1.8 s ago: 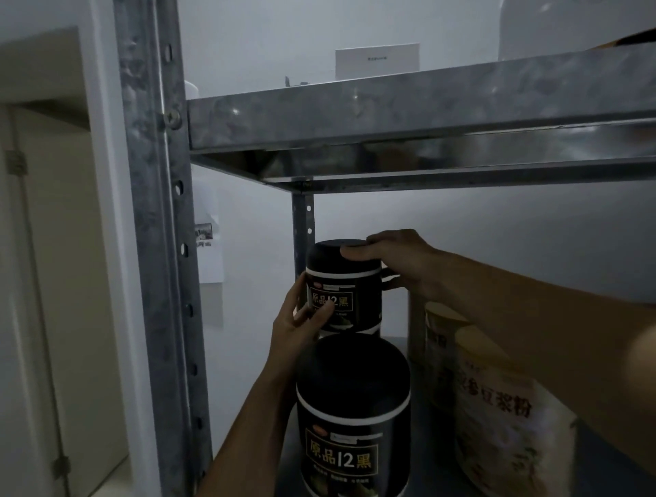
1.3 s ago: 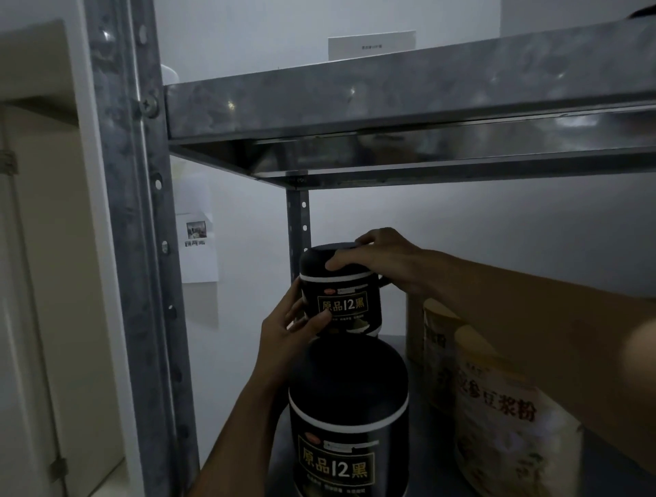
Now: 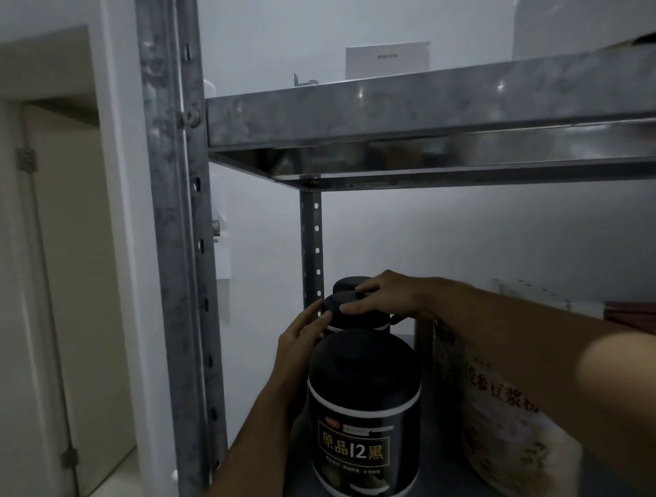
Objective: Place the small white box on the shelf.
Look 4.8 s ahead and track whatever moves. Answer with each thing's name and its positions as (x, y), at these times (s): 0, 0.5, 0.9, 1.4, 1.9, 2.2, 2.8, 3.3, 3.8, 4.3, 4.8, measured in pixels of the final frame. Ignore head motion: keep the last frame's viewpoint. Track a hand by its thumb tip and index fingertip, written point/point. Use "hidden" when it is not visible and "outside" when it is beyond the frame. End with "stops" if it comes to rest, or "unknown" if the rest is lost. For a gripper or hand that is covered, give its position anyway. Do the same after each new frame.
black jar with white stripes: (357, 324) (353, 320) (354, 311) stops
black jar with white stripes: (364, 415) (364, 415) (364, 415) (362, 409) (352, 396) (350, 395) (350, 399) stops
yellow-lidded soy milk powder can: (521, 426) (521, 426) (521, 426) (521, 426) (521, 426) (521, 426) (521, 426) (521, 426) (533, 415) (583, 408) (589, 408)
yellow-lidded soy milk powder can: (449, 364) (449, 364) (449, 364) (449, 364) (449, 364) (449, 364) (449, 364) (449, 364) (449, 364) (449, 364) (502, 373)
left hand: (330, 316)/(329, 300) (329, 321)/(329, 306) (313, 333)/(326, 324) (361, 425)/(323, 352) (350, 426)/(315, 347) (348, 424)/(314, 347) (343, 420)/(307, 369) (480, 470)/(458, 442) (530, 429)/(518, 386) (479, 386)/(431, 340) (495, 378)/(428, 322)
right hand: (341, 307)/(350, 297) (341, 304)/(350, 296) (341, 314)/(349, 305) (375, 400)/(400, 355) (363, 427)/(388, 349) (366, 427)/(387, 368) (381, 450)/(396, 400) outside/(576, 471) (569, 490)/(582, 384) (631, 480)/(598, 384) (622, 474)/(591, 375)

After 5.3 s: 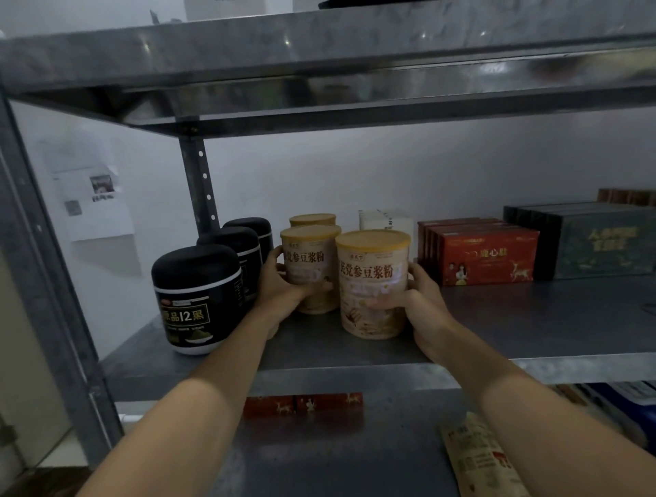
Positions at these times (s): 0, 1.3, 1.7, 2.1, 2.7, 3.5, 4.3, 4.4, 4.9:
yellow-lidded soy milk powder can: (373, 284) (373, 284) (373, 284) (334, 289) (314, 290) (320, 289) stops
yellow-lidded soy milk powder can: (311, 268) (314, 263) (314, 264) (318, 242) stops
left hand: (331, 284)/(289, 243) (321, 285)/(290, 239) (313, 277)/(284, 248) (307, 288)/(286, 253) (317, 292)/(298, 258) (324, 310)/(294, 260) (324, 301)/(292, 279) (328, 309)/(298, 292) (440, 289)/(393, 275)
right hand: (365, 313)/(381, 262) (365, 307)/(382, 263) (363, 307)/(383, 262) (325, 309)/(340, 268) (326, 292)/(328, 266) (337, 275)/(328, 266) (361, 293)/(366, 281) (383, 303)/(390, 282) (479, 295)/(473, 265)

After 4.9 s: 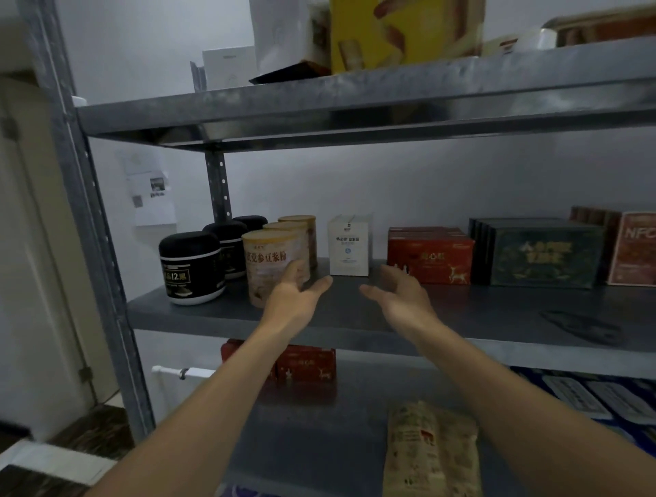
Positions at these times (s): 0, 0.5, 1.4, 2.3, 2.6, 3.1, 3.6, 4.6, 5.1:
left hand: (332, 273)/(311, 262) (330, 236)/(319, 236) (334, 237)/(331, 232) (333, 240)/(322, 237) (338, 251)/(331, 249) (414, 262)/(384, 236) (411, 267)/(398, 243) (412, 242)/(388, 227) (412, 212)/(394, 214)
right hand: (360, 280)/(377, 260) (351, 258)/(366, 250) (350, 248)/(357, 243) (350, 252)/(362, 245) (365, 278)/(382, 267) (447, 271)/(475, 255) (443, 260)/(462, 253) (452, 227)/(467, 233) (447, 190)/(455, 208)

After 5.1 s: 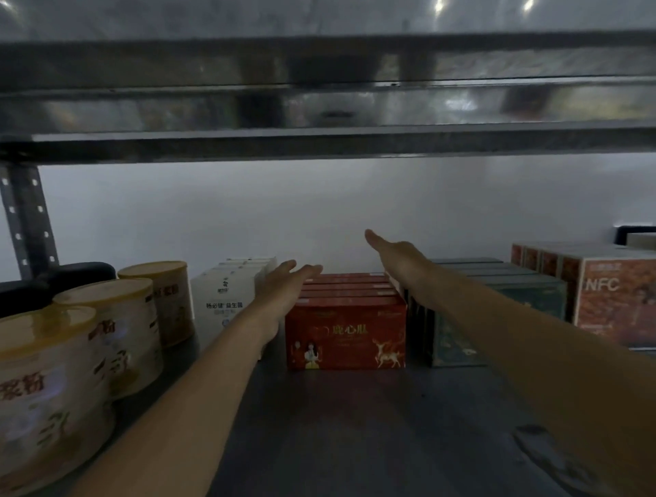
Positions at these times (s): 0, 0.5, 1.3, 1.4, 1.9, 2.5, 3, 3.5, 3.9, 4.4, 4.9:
row of dark green boxes: (497, 302) (497, 302) (497, 302) (497, 302) (497, 302) (497, 302) (497, 302) (497, 302) (497, 302) (497, 302) (492, 316)
left hand: (321, 260)/(300, 258) (317, 279)/(305, 262) (315, 284)/(316, 275) (315, 279)/(310, 268) (321, 271)/(312, 258) (325, 365)/(303, 294) (322, 357)/(303, 297) (321, 356)/(301, 303) (313, 372)/(286, 328) (480, 367)/(422, 326) (489, 341)/(424, 295)
right hand: (367, 227)/(380, 249) (370, 239)/(385, 250) (371, 237)/(386, 253) (365, 241)/(384, 254) (344, 264)/(365, 241) (358, 339)/(405, 274) (368, 347)/(390, 308) (371, 349)/(392, 321) (414, 389)/(433, 342) (562, 375)/(563, 328) (550, 291)/(540, 281)

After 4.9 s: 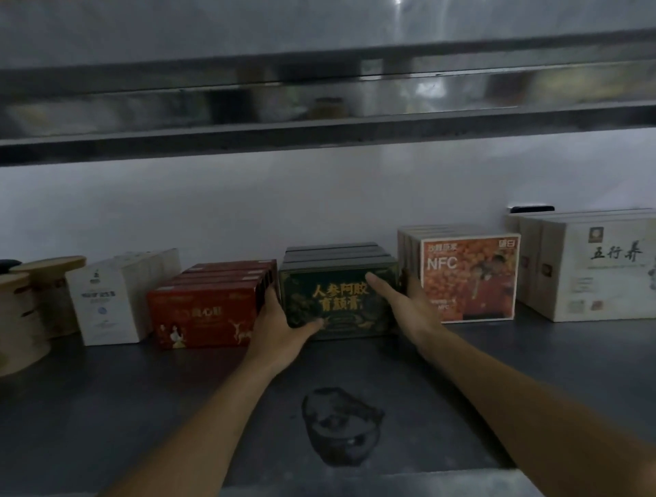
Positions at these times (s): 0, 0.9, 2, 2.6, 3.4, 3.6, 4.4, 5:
row of dark green boxes: (338, 295) (340, 297) (339, 296) (338, 297) (325, 296) stops
left hand: (327, 317)/(284, 279) (319, 310)/(292, 283) (316, 311)/(287, 283) (316, 310)/(290, 285) (343, 314)/(311, 297) (430, 313)/(394, 274) (450, 293)/(426, 272) (448, 293)/(429, 275)
right hand: (366, 271)/(393, 262) (369, 271)/(368, 267) (368, 274)/(364, 272) (367, 275)/(367, 273) (476, 350)/(470, 302) (512, 335)/(505, 292) (486, 284)/(492, 268) (485, 286)/(489, 269)

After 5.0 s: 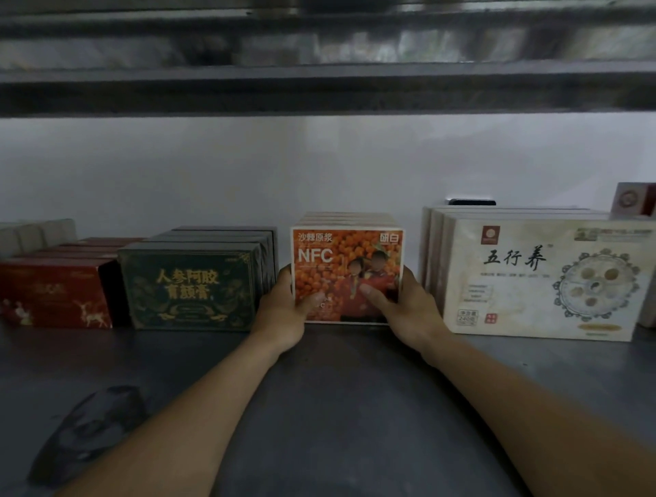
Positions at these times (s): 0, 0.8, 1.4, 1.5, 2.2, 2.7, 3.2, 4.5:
row of large cream boxes: (545, 276) (545, 276) (545, 276) (545, 276) (524, 274) (523, 274) (527, 274) outside
left hand: (323, 289)/(311, 267) (319, 298)/(300, 288) (510, 323)/(453, 292) (501, 308)/(444, 279) (498, 305)/(452, 265) (488, 303)/(450, 265) (492, 302)/(449, 266) outside
right hand: (362, 284)/(382, 265) (387, 323)/(414, 298) outside outside (601, 275)/(593, 258) (601, 275)/(591, 256) (603, 277)/(593, 256) outside

